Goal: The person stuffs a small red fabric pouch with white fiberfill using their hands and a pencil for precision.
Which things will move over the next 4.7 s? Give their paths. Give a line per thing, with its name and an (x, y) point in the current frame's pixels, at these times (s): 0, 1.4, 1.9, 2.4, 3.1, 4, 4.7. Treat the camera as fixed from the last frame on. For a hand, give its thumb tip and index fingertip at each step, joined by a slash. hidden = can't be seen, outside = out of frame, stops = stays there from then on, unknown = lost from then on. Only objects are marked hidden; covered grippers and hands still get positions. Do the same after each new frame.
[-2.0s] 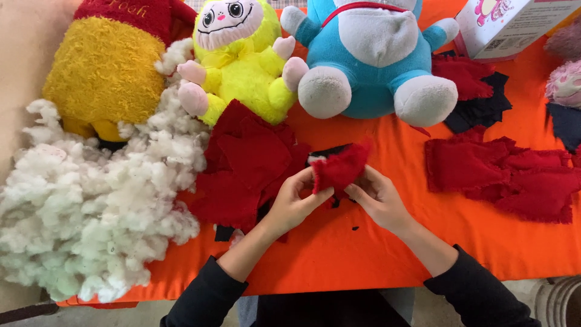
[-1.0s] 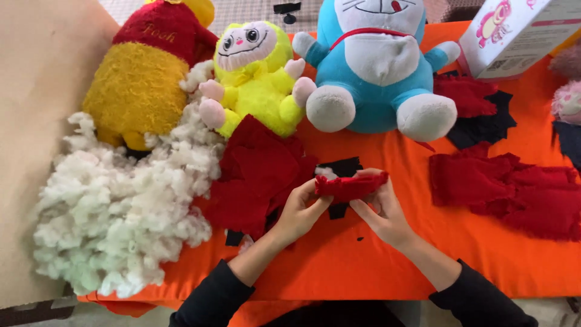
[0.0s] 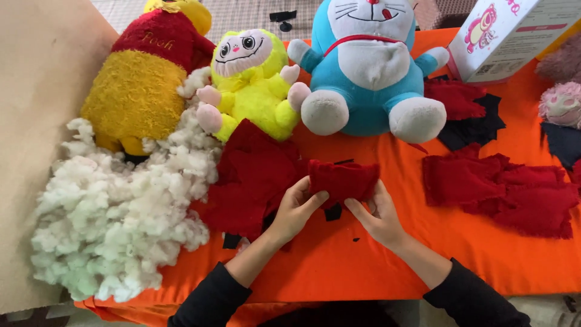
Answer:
small red fabric pouch: (343, 182) (330, 213) (328, 200) (328, 193) (326, 164) (343, 195) (338, 184)
left hand: (331, 190)/(332, 190) (317, 190)/(319, 196) (312, 186)/(315, 192) (317, 191)/(319, 193) (302, 178)/(305, 173) (338, 213)/(342, 195) (334, 208)/(336, 195)
right hand: (348, 200)/(348, 176) (348, 207)/(342, 201) (343, 214)/(334, 202) (344, 214)/(341, 200) (359, 203)/(357, 178) (350, 220)/(349, 213) (347, 209)/(339, 196)

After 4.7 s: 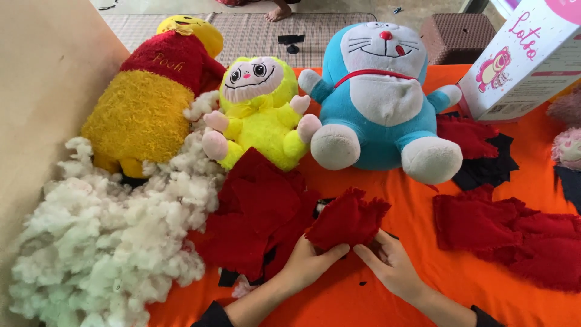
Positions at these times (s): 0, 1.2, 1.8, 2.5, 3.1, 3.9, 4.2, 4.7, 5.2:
small red fabric pouch: (348, 221) (355, 231) (357, 230) (359, 231) (354, 228) (348, 227) (347, 224) (352, 232) (350, 243)
left hand: (344, 248)/(346, 234) (339, 244)/(346, 231) (336, 240)/(340, 227) (335, 240)/(336, 230) (340, 248)/(344, 233) (332, 242)/(335, 222) (329, 225)/(330, 217) (342, 241)/(343, 238) (343, 246)/(340, 248)
right hand: (357, 249)/(348, 234) (359, 255)/(367, 266) (365, 248)/(364, 231) (363, 248)/(354, 230) (363, 249)/(356, 233) (374, 235)/(367, 227) (351, 244)/(349, 231) (360, 248)/(355, 239) (357, 249)/(354, 242)

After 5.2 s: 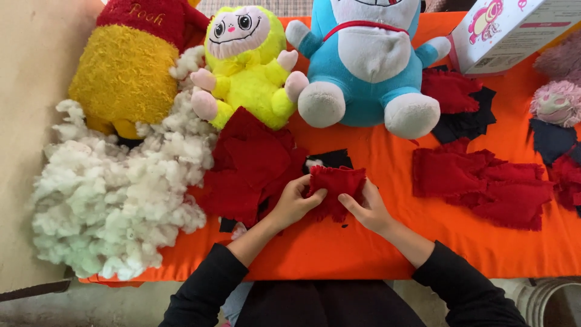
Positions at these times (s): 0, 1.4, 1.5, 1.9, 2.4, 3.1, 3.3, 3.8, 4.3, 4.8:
left hand: (328, 192)/(326, 193) (326, 196)/(313, 177) (322, 193)/(301, 175) (319, 187)/(311, 176) (327, 194)/(315, 183) (333, 205)/(328, 195) (332, 203)/(326, 191) (327, 193)/(319, 193) (329, 192)/(321, 196) (324, 195)/(319, 193)
right hand: (341, 195)/(338, 189) (339, 191)/(337, 179) (341, 189)/(344, 177) (347, 186)/(346, 175) (352, 189)/(349, 177) (342, 199)/(340, 187) (344, 198)/(343, 192) (346, 195)/(349, 191) (348, 198)/(347, 204) (345, 202)/(357, 208)

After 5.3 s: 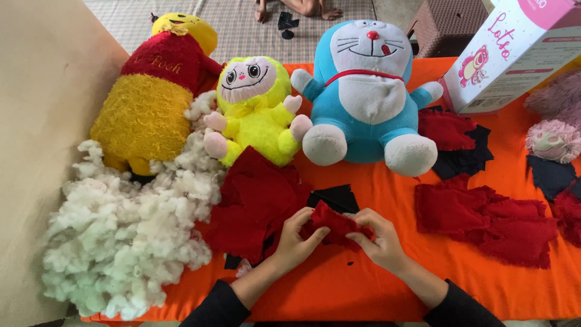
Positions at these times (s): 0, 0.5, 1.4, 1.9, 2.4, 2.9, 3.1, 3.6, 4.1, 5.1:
left hand: (328, 229)/(328, 218) (326, 219)/(323, 219) (329, 234)/(324, 220) (330, 236)/(325, 224) (335, 236)/(333, 225) (333, 234)/(330, 222) (328, 231)/(328, 217) (336, 247)/(334, 226) stops
right hand: (347, 236)/(352, 230) (351, 224)/(351, 219) (354, 226)/(356, 217) (354, 225)/(349, 221) (346, 235)/(345, 225) (346, 234)/(347, 224) (346, 240)/(345, 227) (344, 247)/(345, 241) (347, 240)/(343, 229) (348, 242)/(351, 231)

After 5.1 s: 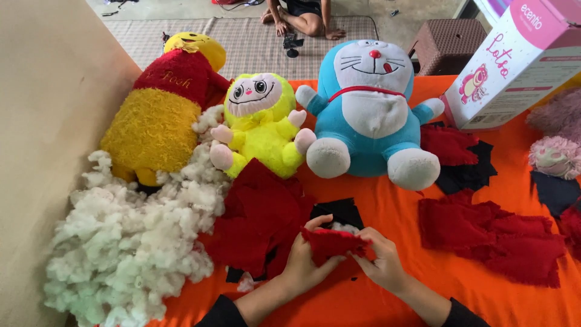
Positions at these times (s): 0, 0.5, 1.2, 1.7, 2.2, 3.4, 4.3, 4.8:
small red fabric pouch: (333, 243) (332, 243) (335, 249) (343, 236) (346, 246) stops
left hand: (340, 260)/(336, 237) (338, 257)/(337, 230) (337, 261)/(339, 240) (339, 251)/(330, 229) (339, 257)/(336, 238) (337, 252)/(325, 231) (330, 250)/(330, 237) (333, 251)/(328, 231)

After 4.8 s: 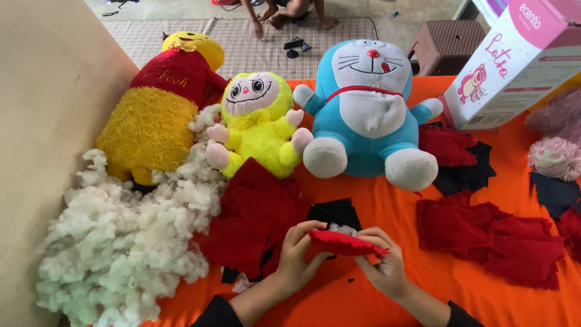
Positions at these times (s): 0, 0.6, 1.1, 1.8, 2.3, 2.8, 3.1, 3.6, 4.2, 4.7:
small red fabric pouch: (347, 244) (346, 246) (349, 252) (347, 248) (351, 251) (351, 241) (353, 230) (351, 228) (351, 233) (343, 220)
left hand: (331, 252)/(325, 232) (330, 250)/(327, 241) (326, 257)/(333, 247) (330, 255)/(331, 241) (341, 267)/(340, 236) (340, 249)/(338, 231) (350, 241)/(345, 216) (345, 237)/(343, 220) (352, 239)/(338, 234) (340, 222)/(324, 218)
right hand: (352, 256)/(353, 240) (352, 257)/(354, 243) (349, 264)/(348, 249) (346, 264)/(345, 244) (349, 260)/(349, 246) (351, 250)/(351, 243) (357, 240)/(358, 226) (358, 238)/(359, 223) (358, 235)/(357, 229) (354, 234)/(357, 212)

